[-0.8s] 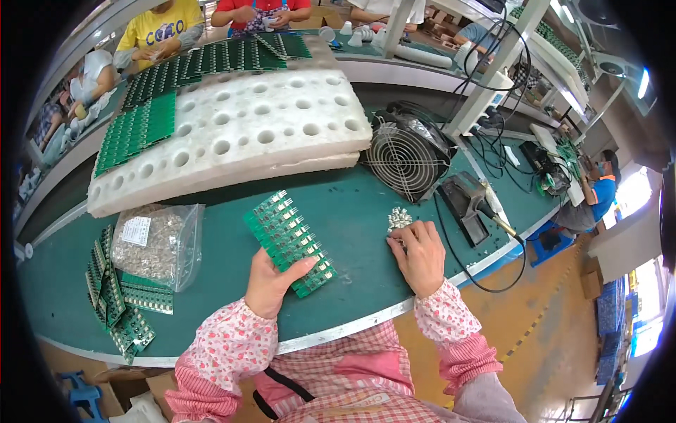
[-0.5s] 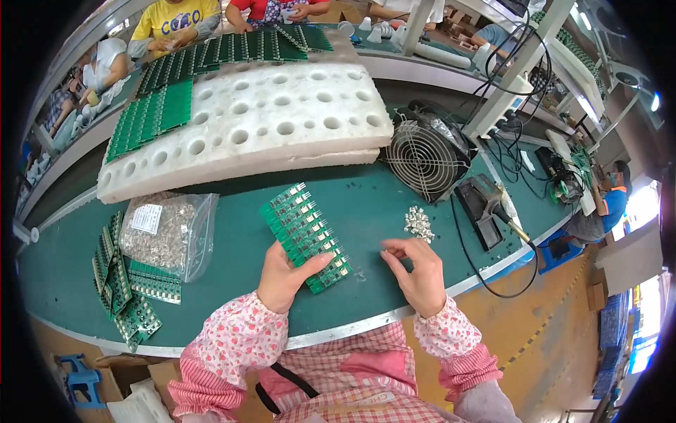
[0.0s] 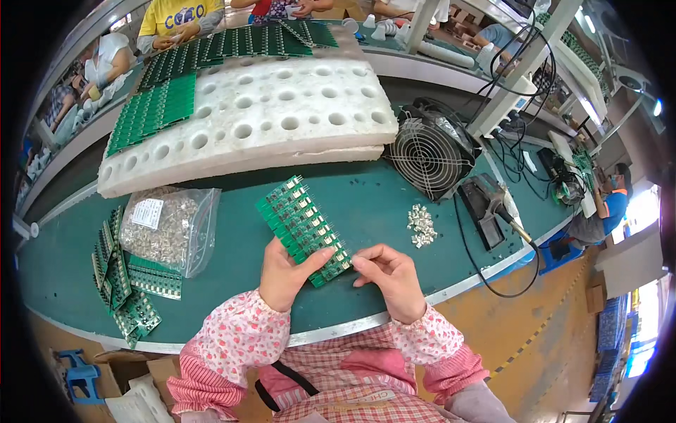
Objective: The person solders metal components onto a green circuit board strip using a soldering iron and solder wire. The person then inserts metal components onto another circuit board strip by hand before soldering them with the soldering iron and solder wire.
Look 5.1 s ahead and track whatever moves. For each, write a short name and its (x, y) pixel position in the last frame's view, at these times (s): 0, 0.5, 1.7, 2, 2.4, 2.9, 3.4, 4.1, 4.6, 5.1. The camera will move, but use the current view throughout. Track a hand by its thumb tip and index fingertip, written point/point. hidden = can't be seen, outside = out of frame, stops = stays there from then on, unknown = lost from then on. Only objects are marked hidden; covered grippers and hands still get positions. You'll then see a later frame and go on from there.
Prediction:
green circuit board strip: (303, 232) (300, 230) (351, 246) (339, 280) (336, 288) (340, 289) (340, 292) (341, 304) stops
thin solder wire: hidden hidden (274, 302) (274, 302) (274, 302) (274, 302) (274, 302) (266, 337) (318, 348) (364, 329)
left hand: (329, 252)/(320, 231) (327, 251)/(315, 228) (304, 263)/(292, 227) (298, 277)/(299, 260) (292, 298)/(295, 284) (297, 301)/(297, 289) (298, 302)/(299, 291) (290, 322)/(300, 310) (324, 335)/(316, 333) (354, 332)/(341, 340)
right hand: (359, 260)/(356, 259) (354, 256)/(353, 257) (383, 282)/(386, 272) (387, 296)/(388, 285) (383, 292)/(383, 282) (384, 289)/(384, 278) (387, 294)/(389, 281) (392, 315)/(390, 301) (405, 322)/(410, 306) (507, 240)/(498, 231)

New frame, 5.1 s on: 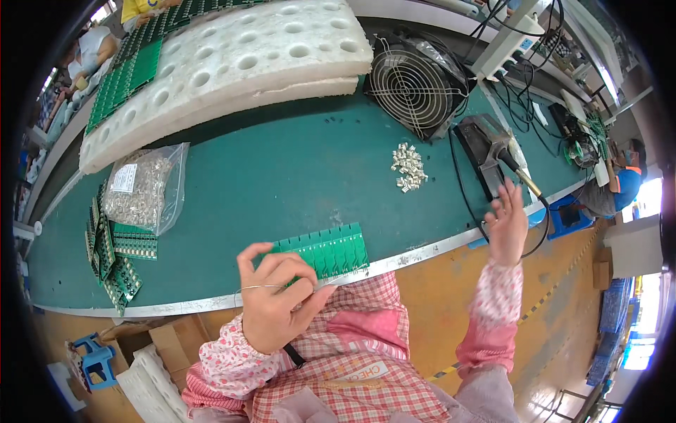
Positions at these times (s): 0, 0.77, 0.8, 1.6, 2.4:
soldering iron: (524, 178) (465, 287) (464, 287) (448, 288) (445, 293)
thin solder wire: (269, 286) (300, 266) (301, 266) (311, 264) (308, 263)
left hand: (325, 289)/(307, 298) (344, 293)/(329, 302) (344, 293)/(330, 301) (343, 293)/(325, 306) (346, 292)/(334, 299)
right hand: (514, 192)/(503, 182) (453, 277)/(458, 270) (449, 279)/(454, 271) (427, 286)/(431, 277) (425, 291)/(432, 283)

